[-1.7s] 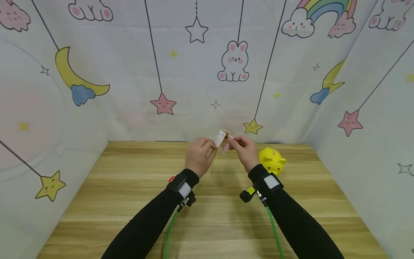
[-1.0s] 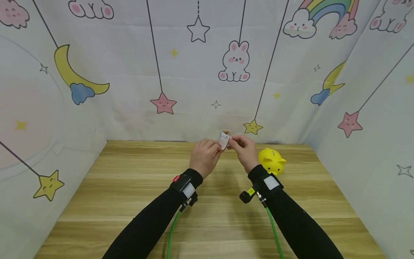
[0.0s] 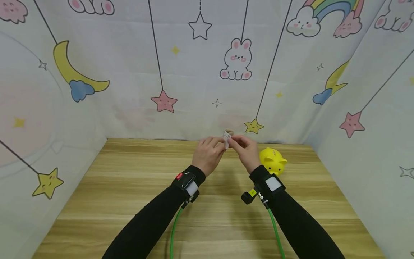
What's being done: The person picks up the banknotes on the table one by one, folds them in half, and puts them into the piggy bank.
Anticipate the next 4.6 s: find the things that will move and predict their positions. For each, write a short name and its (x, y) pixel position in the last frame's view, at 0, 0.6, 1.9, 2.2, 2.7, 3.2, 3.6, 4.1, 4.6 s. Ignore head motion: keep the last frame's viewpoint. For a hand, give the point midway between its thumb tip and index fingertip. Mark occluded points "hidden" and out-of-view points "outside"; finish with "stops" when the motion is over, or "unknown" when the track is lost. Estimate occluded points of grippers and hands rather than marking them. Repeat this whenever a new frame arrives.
pale paper banknote: (227, 139) (228, 139) (225, 145) (224, 145) stops
left hand: (222, 148) (222, 150) (216, 141) (215, 142) (214, 143) (213, 140) stops

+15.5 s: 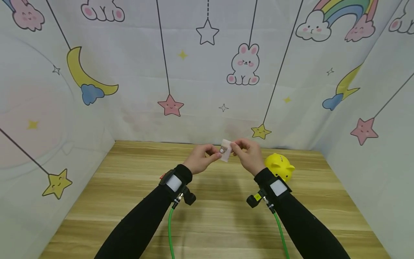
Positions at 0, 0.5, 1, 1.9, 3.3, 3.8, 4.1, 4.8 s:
left hand: (217, 155) (216, 155) (216, 154) (218, 146) (218, 148) (219, 148) (219, 146) (217, 145)

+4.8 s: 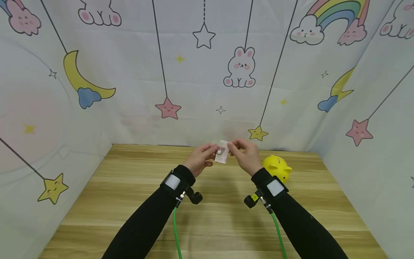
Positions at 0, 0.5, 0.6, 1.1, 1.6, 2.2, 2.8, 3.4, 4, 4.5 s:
left hand: (215, 147) (217, 150) (217, 150) (218, 150) (217, 149) (217, 149) (218, 152) (218, 152) (220, 154) (220, 155)

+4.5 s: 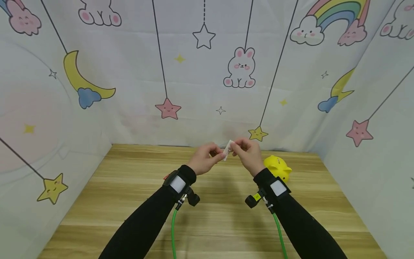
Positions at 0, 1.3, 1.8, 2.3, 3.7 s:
pale paper banknote: (227, 150) (277, 152) (286, 152) (284, 152) (282, 159)
left hand: (220, 155) (258, 152) (269, 160) stops
right hand: (227, 145) (278, 147) (286, 148) (284, 147) (276, 157)

